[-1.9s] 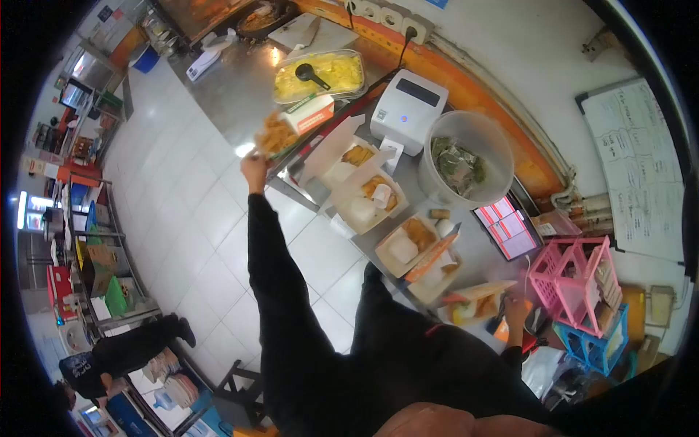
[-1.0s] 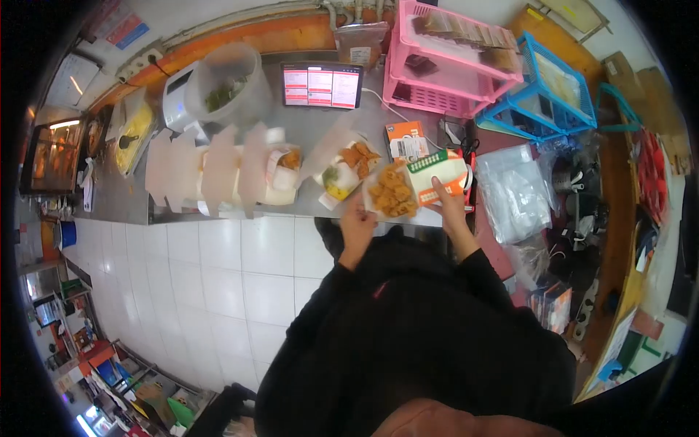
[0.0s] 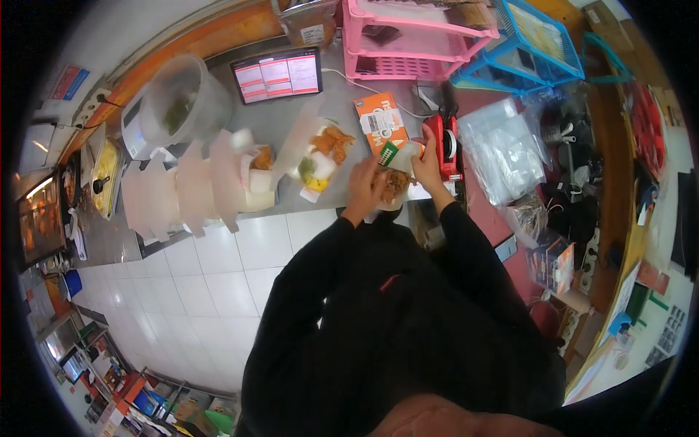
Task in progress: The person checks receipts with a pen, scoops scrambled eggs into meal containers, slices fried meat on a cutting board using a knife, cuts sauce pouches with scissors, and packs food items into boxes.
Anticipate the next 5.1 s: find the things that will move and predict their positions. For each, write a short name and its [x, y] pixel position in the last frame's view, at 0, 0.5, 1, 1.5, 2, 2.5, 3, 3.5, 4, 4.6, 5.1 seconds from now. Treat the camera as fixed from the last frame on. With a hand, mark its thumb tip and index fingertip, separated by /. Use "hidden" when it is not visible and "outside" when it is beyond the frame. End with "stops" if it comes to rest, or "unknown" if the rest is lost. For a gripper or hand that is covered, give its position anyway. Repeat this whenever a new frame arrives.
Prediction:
small white, green and orange snack box: [395, 177] [386, 170] [383, 170] [382, 177] [387, 171] [398, 175] [394, 181] [388, 179] [385, 181] [392, 170] [404, 183]
left hand: [386, 179]/[376, 154] [381, 152]/[369, 126] [374, 149]/[362, 129] [368, 154]/[360, 137] [372, 151]/[368, 134] [374, 179]/[373, 164] [379, 187]/[381, 191] [382, 189]/[376, 186] [380, 189]/[365, 173] [397, 163]/[384, 163] [408, 168]/[396, 157]
right hand: [416, 157]/[425, 126] [406, 168]/[414, 163] [399, 170]/[401, 161] [406, 155]/[409, 146] [413, 152]/[417, 148] [419, 160]/[420, 158] [414, 180]/[411, 174] [393, 201]/[395, 160] [382, 198]/[395, 161] [385, 192]/[401, 161] [402, 200]/[411, 157]

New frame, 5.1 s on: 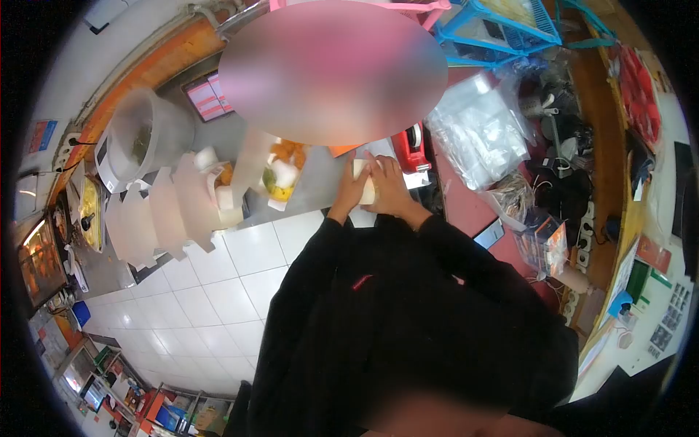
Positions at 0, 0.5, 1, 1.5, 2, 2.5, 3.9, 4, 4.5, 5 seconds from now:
small white, green and orange snack box: [366, 181] [387, 184] [373, 171] [391, 187] [407, 190] [364, 194] [338, 192] stops
yellow and white meal box: [283, 170] [283, 170] [283, 170] [283, 170] [283, 170] [283, 170] [277, 168] [280, 170] [264, 197] [285, 189]
white order receipt: [277, 204] [277, 204] [277, 204] [277, 204] [277, 204] [276, 203] [266, 175] [294, 128] [337, 120] [337, 120]
left hand: [367, 166]/[356, 154] [368, 163]/[362, 162] [344, 153]/[344, 153] [356, 163]/[373, 161] [376, 169]/[401, 173] [293, 204]/[282, 201] [269, 196]/[251, 188] [269, 204]/[253, 193] [230, 225]/[215, 225] [258, 225]/[261, 219]
right hand: [365, 201]/[367, 155] [423, 146]/[422, 149] [420, 190]/[423, 190] [395, 188]/[418, 197] [426, 172]/[424, 158] [365, 175]/[364, 161] [288, 202]/[258, 162] [315, 153]/[292, 122] [264, 142]/[256, 124] [286, 148]/[289, 144]

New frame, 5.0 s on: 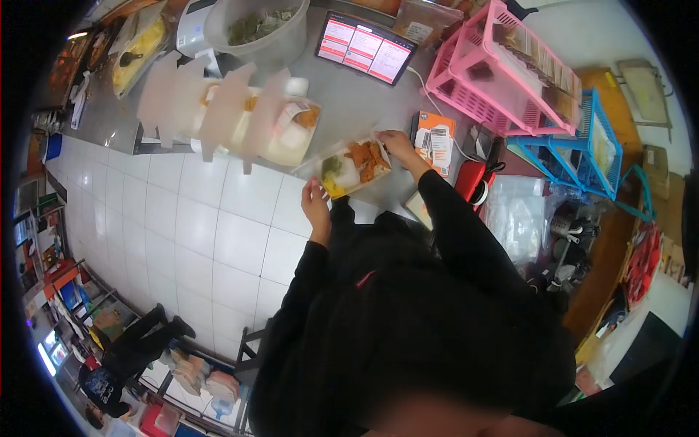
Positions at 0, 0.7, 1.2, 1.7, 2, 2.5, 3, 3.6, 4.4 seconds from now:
small white, green and orange snack box: [419, 208] [419, 208] [419, 208] [419, 208] [419, 208] [419, 208] [441, 206] [377, 160] [370, 161]
white order receipt: [435, 144] [435, 144] [435, 144] [435, 144] [435, 144] [435, 144] [435, 144] [435, 144] [367, 162]
left hand: [313, 181]/[315, 177] [293, 172]/[289, 167] [292, 178]/[283, 164] [337, 180]/[327, 170] [320, 161]/[325, 171] [333, 161]/[325, 157] [349, 204]/[354, 152] [333, 177]/[314, 156] [362, 176]/[367, 153]
right hand: [378, 134]/[379, 131] [382, 144]/[385, 141] [383, 134]/[396, 115] [372, 172]/[381, 151] [388, 155]/[388, 156] [384, 158]/[392, 150] [399, 201]/[421, 165] [357, 181]/[394, 144] [378, 174]/[389, 172]

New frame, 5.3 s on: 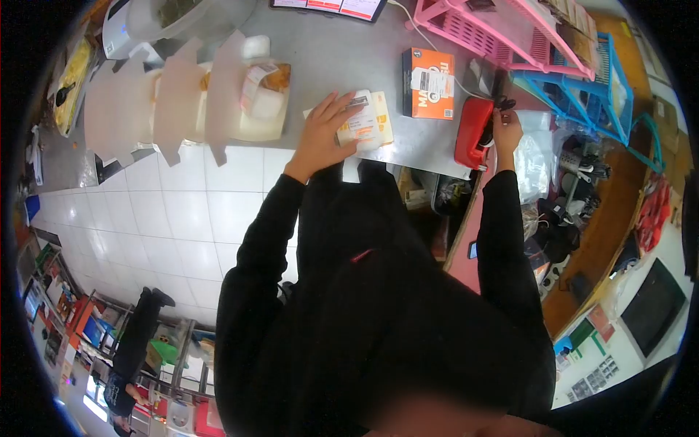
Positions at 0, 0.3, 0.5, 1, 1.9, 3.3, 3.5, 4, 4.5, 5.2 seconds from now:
yellow and white meal box: [345, 126] [345, 126] [345, 126] [345, 126] [345, 126] [345, 126] [345, 126] [345, 126] [340, 130] [358, 68]
white order receipt: [360, 119] [359, 118] [360, 117] [359, 118] hidden [362, 118] [361, 120] [359, 119] [380, 56] [380, 56]
black pen: [500, 109] [521, 125] [440, 135] [409, 138] [534, 134] hidden hidden hidden [500, 111] [541, 120]
right hand: [496, 110]/[502, 112] [521, 121]/[514, 109] [414, 131]/[417, 126] [390, 138]/[397, 136] [520, 111]/[520, 110] [467, 185]/[469, 190] [432, 173]/[433, 175] [376, 131]/[405, 121] [497, 106]/[506, 112] [542, 113]/[543, 113]

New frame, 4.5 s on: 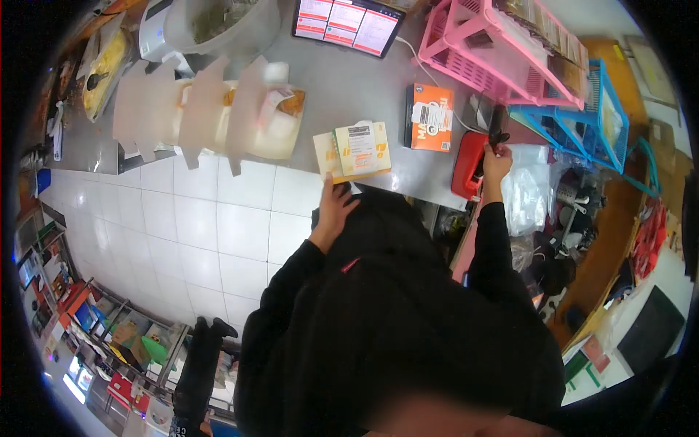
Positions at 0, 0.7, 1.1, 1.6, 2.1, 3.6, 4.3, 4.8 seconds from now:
yellow and white meal box: [345, 156] [363, 100] stops
black pen: [495, 144] [529, 150] [456, 115] [248, 221] [243, 234] [72, 257] [83, 266] [61, 110]
receipt with pink stripe: [272, 106] [280, 97] [237, 127] [158, 159] [141, 184] [47, 207] [47, 209] [46, 161]
left hand: [329, 175]/[333, 177] [279, 107]/[269, 105] [150, 115]/[241, 54] [62, 190]/[146, 75] [50, 228]/[111, 102] unknown
right hand: [491, 140]/[500, 145] [529, 143]/[531, 143] [438, 109]/[434, 105] [206, 229]/[217, 219] [194, 239]/[213, 232] [67, 250]/[76, 253] [74, 253]/[84, 257] [59, 115]/[60, 108]

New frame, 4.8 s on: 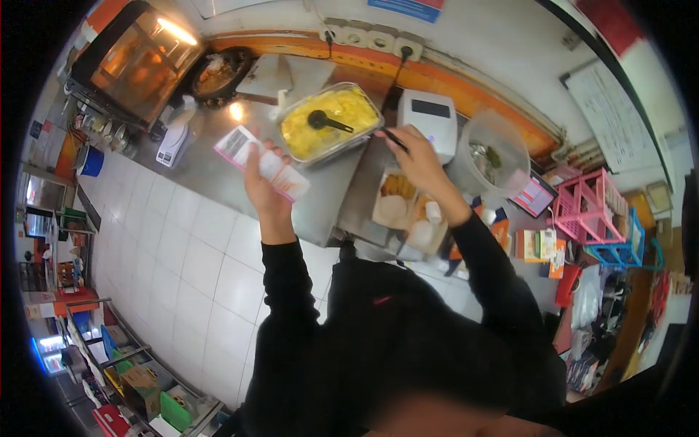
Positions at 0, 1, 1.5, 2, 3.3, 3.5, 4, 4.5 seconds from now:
black pen: [395, 140] [345, 122] hidden hidden [333, 153] [329, 153] [340, 157] [401, 180]
receipt with pink stripe: [262, 164] [321, 125] [297, 152] [291, 155] [290, 156] [306, 155] [298, 154] [305, 190]
black scoop: [327, 121] [331, 132] [333, 137] [306, 151] [316, 146] [317, 146] [329, 149] [490, 192]
clear plastic tray lid: [329, 122] [322, 115] [316, 116] [316, 115] [314, 115] [315, 114] [317, 111] [341, 121]
left hand: [255, 144]/[260, 129] [324, 130]/[325, 122] [307, 163]/[286, 143] [305, 160]/[281, 145] [294, 163]/[280, 143] [298, 166]/[294, 141] [295, 162]/[288, 140] [305, 179]/[306, 170]
right hand: [391, 143]/[386, 133] [352, 128]/[334, 123] [342, 139]/[344, 135] [307, 151]/[309, 153] [327, 145]/[330, 152] [325, 147]/[328, 154] [338, 150]/[341, 156] [500, 207]/[498, 217]

